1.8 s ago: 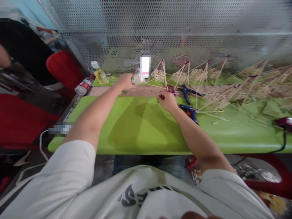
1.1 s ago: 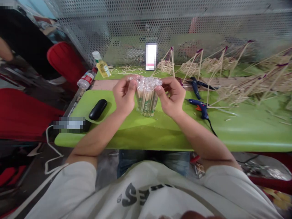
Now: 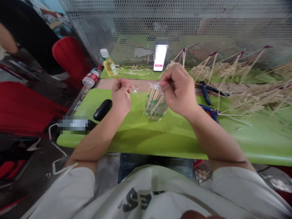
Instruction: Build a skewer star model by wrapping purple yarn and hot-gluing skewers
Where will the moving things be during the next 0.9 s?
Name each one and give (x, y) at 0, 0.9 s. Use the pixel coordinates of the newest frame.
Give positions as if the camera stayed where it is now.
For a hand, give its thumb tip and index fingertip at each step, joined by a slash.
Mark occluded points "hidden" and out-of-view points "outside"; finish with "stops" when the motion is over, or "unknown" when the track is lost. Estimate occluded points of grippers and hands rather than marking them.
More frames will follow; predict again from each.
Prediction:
left hand: (130, 78)/(128, 88) (144, 91)/(148, 81)

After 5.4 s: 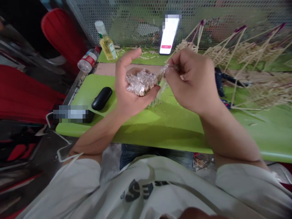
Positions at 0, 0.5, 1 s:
left hand: (161, 91)/(137, 53) (162, 98)/(140, 57) unknown
right hand: (164, 71)/(174, 75) (165, 60)/(168, 74) (156, 66)/(161, 79)

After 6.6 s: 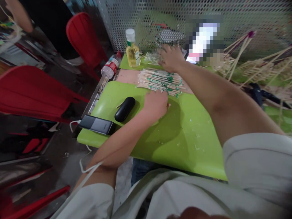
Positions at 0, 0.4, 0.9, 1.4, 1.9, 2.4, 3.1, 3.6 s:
clear plastic outer bag: (154, 58) (156, 58) (164, 56) stops
pair of bamboo skewers: hidden hidden hidden (175, 90) (185, 98) (209, 90) (231, 113) (202, 102)
pair of bamboo skewers: hidden hidden hidden (174, 90) (183, 98) (194, 110) (191, 107) (193, 94)
left hand: (168, 104)/(163, 98) (168, 104)/(162, 96) (170, 97)/(166, 88) (180, 83)/(182, 85) (193, 94)/(190, 87) (201, 98)/(191, 92) (200, 106)/(191, 107) (196, 106)/(186, 108)
right hand: (157, 63)/(158, 59) (158, 60)/(160, 56) (165, 77)/(167, 76) (186, 109)/(184, 114) (195, 120)/(190, 122) (197, 114)/(196, 112) (235, 118)/(211, 124) (207, 111)/(195, 118)

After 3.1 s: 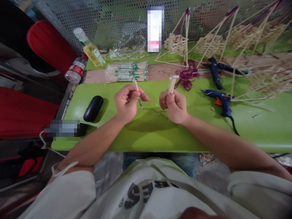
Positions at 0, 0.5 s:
pair of bamboo skewers: (171, 90) (156, 86)
pair of bamboo skewers: (137, 92) (147, 80)
left hand: (140, 89)/(143, 93) (149, 91)/(148, 95)
right hand: (168, 93)/(164, 104) (157, 93)/(157, 103)

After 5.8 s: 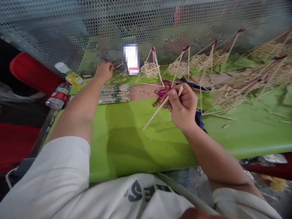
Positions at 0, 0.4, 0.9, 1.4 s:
right hand: (169, 89)/(172, 97) (164, 95)/(167, 99) (164, 94)/(168, 98) (160, 99)/(164, 103)

